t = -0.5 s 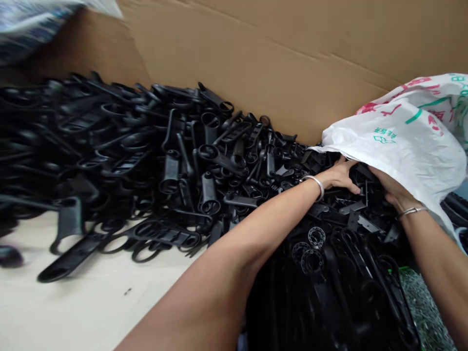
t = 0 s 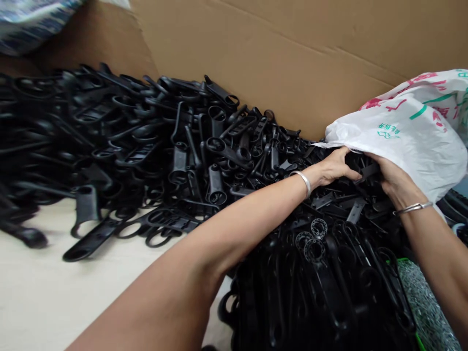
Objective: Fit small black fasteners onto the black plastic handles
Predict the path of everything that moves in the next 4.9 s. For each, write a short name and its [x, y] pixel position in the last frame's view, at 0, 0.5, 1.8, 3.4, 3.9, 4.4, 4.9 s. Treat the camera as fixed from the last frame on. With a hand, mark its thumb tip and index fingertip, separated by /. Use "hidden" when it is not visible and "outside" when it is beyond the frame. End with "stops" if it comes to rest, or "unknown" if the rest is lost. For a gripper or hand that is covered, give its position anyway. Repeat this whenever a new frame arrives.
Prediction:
handful of small black fasteners: [365, 169] [340, 149] outside stops
handful of small black fasteners: hidden hidden hidden [350, 166] [230, 230] [189, 270] outside
left hand: [361, 179]/[366, 151] [345, 164]/[347, 124] [213, 230]/[248, 221] [338, 181]/[357, 157] [211, 278]/[232, 218] [97, 350]/[144, 266] unknown
right hand: [360, 148]/[356, 148] [343, 129]/[335, 130] [373, 188]/[380, 187] [343, 154]/[342, 150] [192, 228]/[191, 212] [193, 290]/[206, 244] outside

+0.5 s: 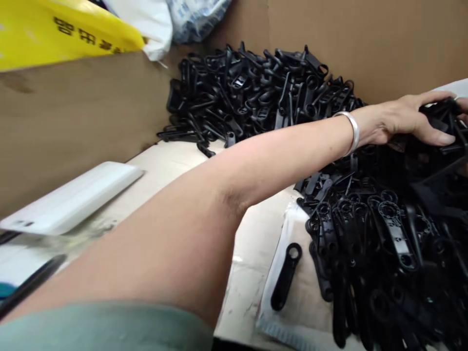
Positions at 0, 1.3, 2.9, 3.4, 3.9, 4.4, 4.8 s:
handful of small black fasteners: [443, 122] [259, 238] stops
handful of small black fasteners: hidden hidden [437, 147] [321, 175] [295, 192] [289, 238] [289, 238]
left hand: [446, 137]/[458, 96] [318, 169]/[336, 171] [418, 159]/[452, 137] [313, 198]/[329, 165] [265, 210]/[279, 179] [219, 320]/[234, 301] outside
right hand: [452, 101]/[438, 102] [456, 178]/outside [437, 131]/[435, 127] [310, 163]/[304, 155] [307, 199]/[306, 179] outside [400, 295]/[398, 268]

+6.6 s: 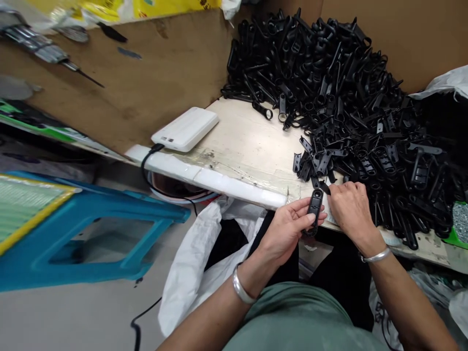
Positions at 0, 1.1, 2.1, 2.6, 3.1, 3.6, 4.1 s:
black plastic ring-ended handle: [314, 212] [303, 208] [317, 204] [326, 212] [328, 208] [323, 204] [256, 144]
small black fastener plate: [325, 188] [319, 194] [322, 196] [331, 204] [327, 201] [318, 199] hidden
left hand: [322, 216]/[320, 200] [312, 213]/[310, 194] [321, 220]/[321, 191] [324, 225]/[335, 202] [334, 212]/[332, 198] [327, 206]/[322, 204] [253, 150]/[259, 151]
right hand: [333, 193]/[331, 198] [322, 202]/[322, 201] [320, 209]/[315, 204] [328, 208]/[323, 189] [342, 201]/[331, 189] [320, 216]/[319, 216] [342, 208]/[348, 197]

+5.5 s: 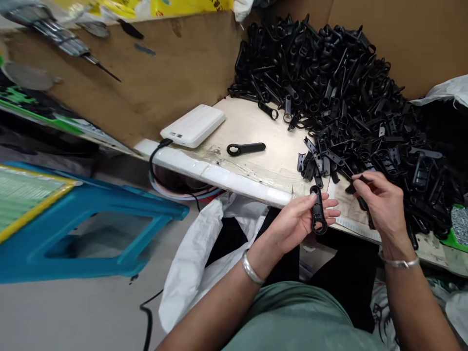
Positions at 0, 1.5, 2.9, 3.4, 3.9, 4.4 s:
black plastic ring-ended handle: [317, 211] [328, 202] [339, 214] [342, 210] [344, 209] [338, 195]
small black fastener plate: [352, 187] [328, 197] [344, 209] [347, 206] [348, 207] hidden
left hand: [316, 193]/[329, 197] [332, 204]/[340, 194] [341, 225]/[347, 211] [341, 219]/[348, 204] [340, 217]/[351, 205] [344, 208]/[332, 186]
right hand: [351, 179]/[350, 176] [333, 208]/[327, 197] [354, 204]/[344, 195] [346, 209]/[349, 196] [345, 209]/[344, 199] [343, 209]/[340, 207]

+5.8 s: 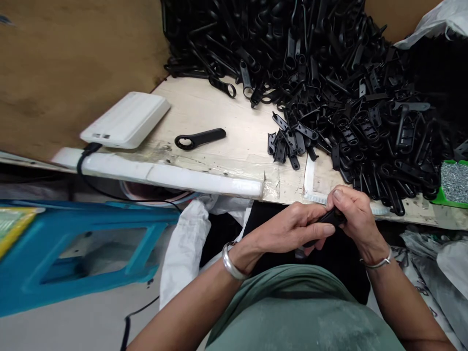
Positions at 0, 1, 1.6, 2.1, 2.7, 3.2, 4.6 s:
black plastic ring-ended handle: [329, 219] [331, 197] [258, 152] [217, 143] stops
black plastic ring-ended handle: hidden hidden hidden hidden [371, 114] [363, 75] [341, 173]
small black fastener plate: hidden hidden hidden [312, 146] [372, 202] [368, 200] [347, 168]
left hand: [339, 230]/[322, 239] [323, 205]/[339, 197] [252, 161]/[260, 150] [210, 151]/[214, 150] [357, 128]/[368, 134] [374, 88]/[365, 88] [349, 183]/[352, 169]
right hand: [332, 191]/[325, 210] [321, 199]/[321, 193] [338, 185]/[332, 173] [311, 142]/[308, 139] [391, 200]/[380, 197] [381, 195]/[378, 187] [354, 163]/[350, 154]

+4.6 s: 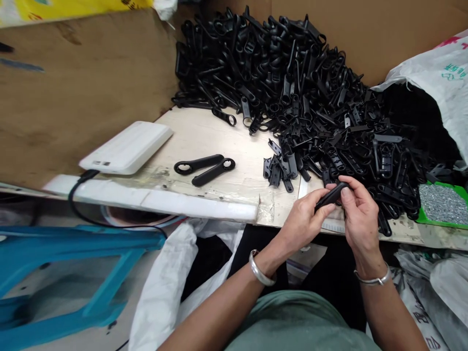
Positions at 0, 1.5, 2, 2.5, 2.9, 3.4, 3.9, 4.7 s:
black plastic ring-ended handle: [330, 197] [326, 209] [326, 212] [324, 215] [333, 245] [337, 234] [335, 229] [334, 231]
small black fastener plate: [336, 192] [328, 206] [328, 209] hidden hidden hidden hidden hidden
left hand: [337, 207]/[340, 192] [320, 225]/[329, 222] [320, 226]/[331, 224] [326, 229]/[319, 237] [344, 256]/[324, 271] [328, 245]/[337, 243] [321, 235]/[328, 240] [340, 244]/[330, 253]
right hand: [341, 188]/[338, 179] [315, 217]/[318, 208] [315, 217]/[322, 213] [319, 209]/[321, 210] [330, 223]/[332, 237] [330, 242]/[328, 230] [323, 231]/[325, 225] [325, 229]/[329, 228]

